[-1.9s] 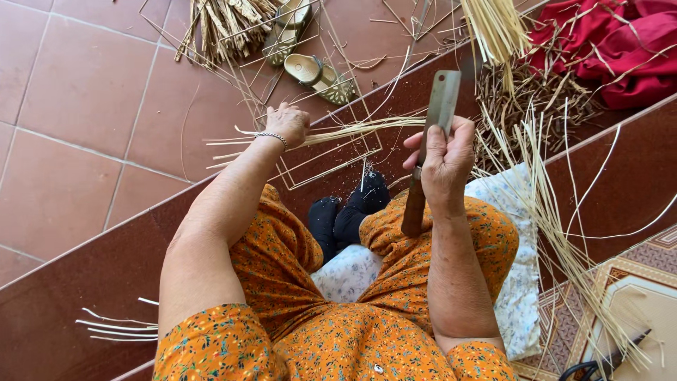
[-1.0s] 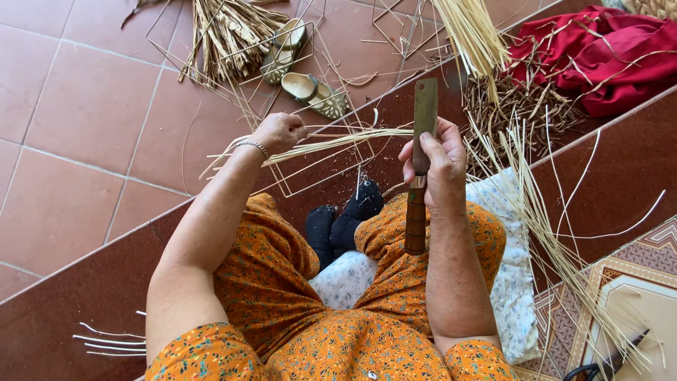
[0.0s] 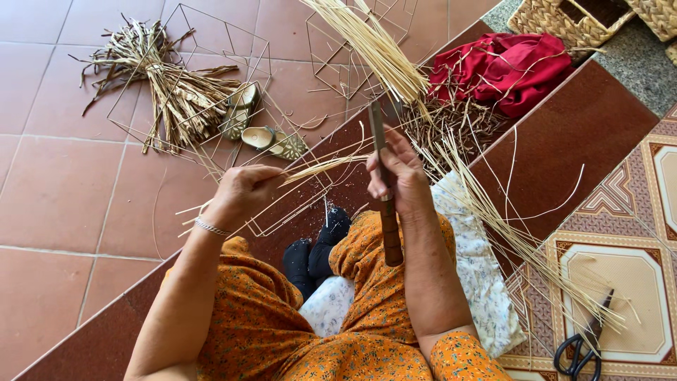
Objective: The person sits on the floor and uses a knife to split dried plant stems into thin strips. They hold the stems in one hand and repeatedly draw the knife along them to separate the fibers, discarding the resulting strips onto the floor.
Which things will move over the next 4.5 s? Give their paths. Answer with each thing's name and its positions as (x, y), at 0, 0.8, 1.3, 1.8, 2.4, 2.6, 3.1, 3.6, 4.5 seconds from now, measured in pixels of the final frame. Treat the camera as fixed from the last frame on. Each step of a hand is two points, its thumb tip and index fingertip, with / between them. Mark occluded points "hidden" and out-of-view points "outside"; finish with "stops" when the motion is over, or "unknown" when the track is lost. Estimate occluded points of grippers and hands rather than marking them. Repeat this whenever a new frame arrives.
knife with wooden handle: (384, 182) (369, 201) (374, 192) (396, 185) (377, 179) (371, 176) (402, 177) (419, 184) (403, 197)
thin pale plant strip: (354, 148) (338, 135) (425, 136) (414, 128) (454, 152) (467, 161) hidden hidden hidden
long pale plant strip: (354, 151) (338, 137) (390, 137) (407, 136) (423, 140) (426, 139) (432, 142) (408, 143) (169, 112)
left hand: (283, 180)/(284, 170) (300, 157)/(302, 152) (326, 163)/(328, 158) (305, 164)/(308, 157) (389, 130)/(406, 123) (499, 206)/(522, 211) (502, 243)/(532, 238) (344, 164)/(346, 146) (214, 109)/(218, 109)
right hand: (384, 150)/(379, 126) (359, 168)/(347, 149) (368, 163)/(364, 148) (399, 155)/(397, 143) (387, 154)/(388, 145) (377, 153)/(377, 146) (414, 152)/(411, 143) (436, 152)/(434, 144) (407, 168)/(404, 134)

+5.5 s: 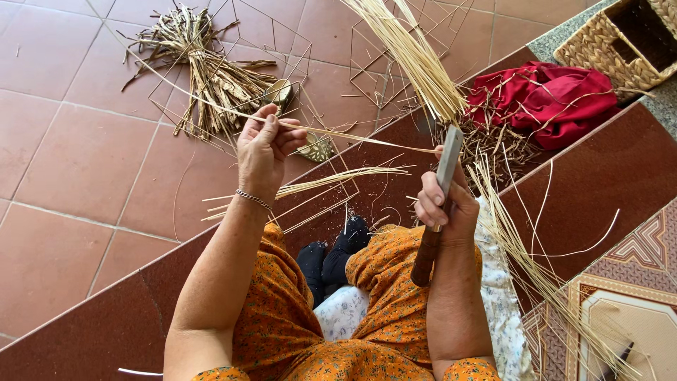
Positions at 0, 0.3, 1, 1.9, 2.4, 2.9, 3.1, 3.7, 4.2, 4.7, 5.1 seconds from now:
knife with wooden handle: (437, 204) (435, 205) (409, 208) (388, 224) (389, 229) (383, 228) (380, 230) stops
long pale plant strip: (259, 119) (289, 130) (274, 169) (243, 216) (241, 202) (241, 192) (246, 188) (249, 189) (248, 192) (245, 197) (221, 220)
left hand: (268, 115)/(277, 107) (277, 119)/(287, 117) (365, 182)/(372, 176) (358, 178)/(356, 166) (346, 186)/(343, 175) (342, 198)/(341, 187) (345, 204)/(343, 193) (345, 212)/(344, 203) (347, 210)/(344, 202) (350, 214)/(346, 205) (348, 213)/(350, 191)
right hand: (450, 180)/(438, 149) (447, 180)/(436, 148) (421, 181)/(402, 151) (397, 193)/(369, 159) (396, 181)/(360, 178) (396, 205)/(358, 191) (392, 216)/(358, 194) (393, 223)/(367, 207) (390, 223)/(364, 216) (388, 218)/(369, 216) (386, 219)/(369, 211)

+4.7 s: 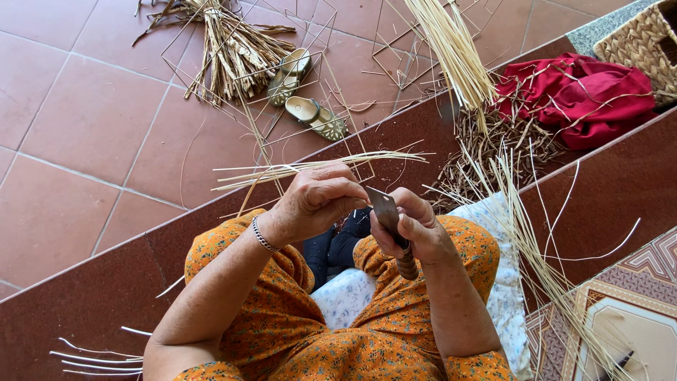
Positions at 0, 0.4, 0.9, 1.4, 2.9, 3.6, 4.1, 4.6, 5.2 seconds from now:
knife with wooden handle: (394, 233) (393, 228) (398, 232) (392, 226) hidden (471, 204) (448, 177) (414, 232) (426, 202)
long pale plant strip: (256, 182) (229, 205) (265, 193) (254, 209) (316, 255) (357, 260) (341, 218) (346, 210) (345, 175)
left hand: (366, 210)/(363, 200) (363, 208)/(368, 185) (359, 203)/(354, 201) (359, 198)/(353, 192) outside/(345, 365) (360, 266)/(352, 259) (347, 225)/(342, 221) (351, 213)/(346, 207) (324, 178)/(324, 171)
right hand: (406, 218)/(385, 213) (403, 218)/(386, 207) (418, 218)/(369, 194) (401, 212)/(372, 195) outside (511, 179)/(454, 165) (485, 138)/(439, 126) (444, 212)/(382, 186) (453, 182)/(402, 174)

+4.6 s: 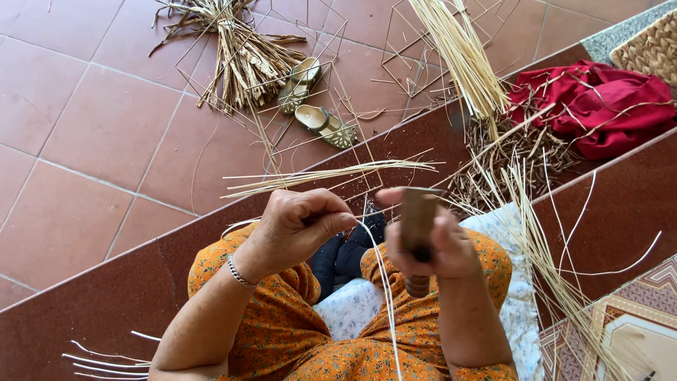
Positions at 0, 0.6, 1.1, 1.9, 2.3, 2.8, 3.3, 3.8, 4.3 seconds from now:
knife with wooden handle: (418, 241) (429, 210) (421, 181) (381, 205) (386, 197) (394, 182) (380, 205) (387, 200) (391, 198)
long pale plant strip: (349, 218) (347, 183) (336, 174) (354, 171) (353, 168) (343, 166) (356, 175) (354, 168) (361, 172)
left hand: (354, 221)/(348, 216) (327, 186)/(327, 179) (335, 178)/(331, 179) (349, 171)/(338, 178) (340, 169)/(333, 170) (332, 164)/(329, 163) (346, 164)/(339, 164) (347, 167)/(348, 166) (339, 174)/(344, 172)
right hand: (447, 222)/(385, 194) (457, 190)/(405, 181) (446, 137)/(403, 144) (389, 168)/(355, 173) (394, 161)/(363, 165) (395, 141)/(371, 148) (376, 162)/(357, 172) (386, 152)/(363, 162) (390, 148)/(365, 157)

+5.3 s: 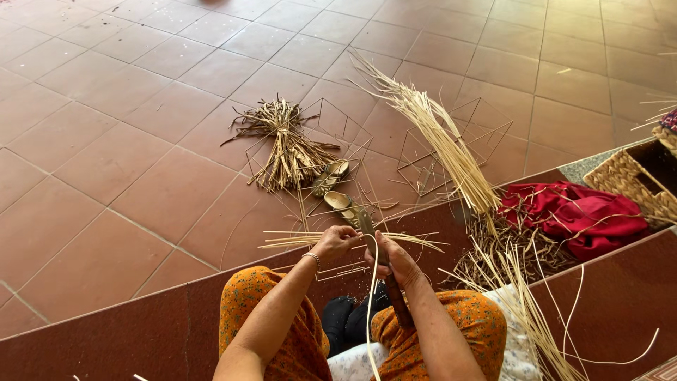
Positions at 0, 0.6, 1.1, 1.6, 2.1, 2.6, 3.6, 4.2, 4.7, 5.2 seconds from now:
knife with wooden handle: (385, 270) (383, 264) (385, 271) (386, 283) (385, 285) (382, 291) (385, 253) (421, 238) (389, 250) (426, 240)
long pale plant strip: (371, 237) (291, 223) (296, 193) (354, 144) (261, 210) (167, 176) (390, 204) stops
left hand: (359, 239)/(357, 240) (358, 234)/(358, 217) (364, 213)/(366, 204) (368, 234)/(371, 222) (367, 215)/(359, 224) (325, 180)/(334, 186) (362, 225)/(367, 216) (323, 215)/(327, 209) (346, 221)/(349, 216) (322, 220)/(327, 215)
right hand: (380, 229)/(364, 240) (384, 222)/(366, 229) (367, 224)/(357, 231) (358, 244)/(356, 258) (360, 243)/(352, 247) (357, 258)/(354, 260) (376, 234)/(367, 213) (423, 214)/(419, 197) (382, 225)/(376, 210) (429, 214)/(425, 199)

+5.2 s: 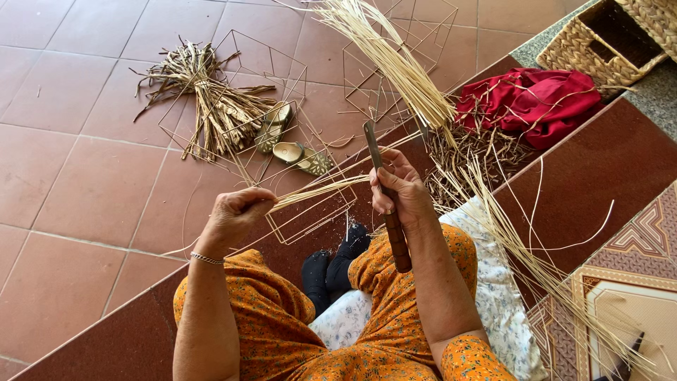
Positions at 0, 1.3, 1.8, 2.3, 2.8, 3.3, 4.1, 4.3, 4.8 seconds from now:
knife with wooden handle: (387, 197) (366, 215) (364, 215) (351, 227) (395, 198) (343, 232) (348, 226) (343, 233) (382, 204)
long pale plant strip: (344, 169) (307, 177) (310, 177) (335, 160) (374, 148) (377, 147) (366, 153) (372, 159) (338, 170)
left hand: (271, 205)/(276, 197) (265, 202)/(268, 196) (271, 201)/(275, 198) (293, 195)/(295, 189) (270, 194)/(272, 189) (311, 204)/(318, 197) (299, 203)/(306, 196) (304, 204)/(309, 195) (276, 204)/(281, 200)
right hand: (384, 169)/(377, 151) (353, 190)/(347, 161) (351, 193)/(348, 157) (331, 206)/(324, 180) (394, 164)/(388, 143) (327, 214)/(313, 188) (336, 203)/(319, 178) (328, 214)/(311, 190) (378, 176)/(363, 152)

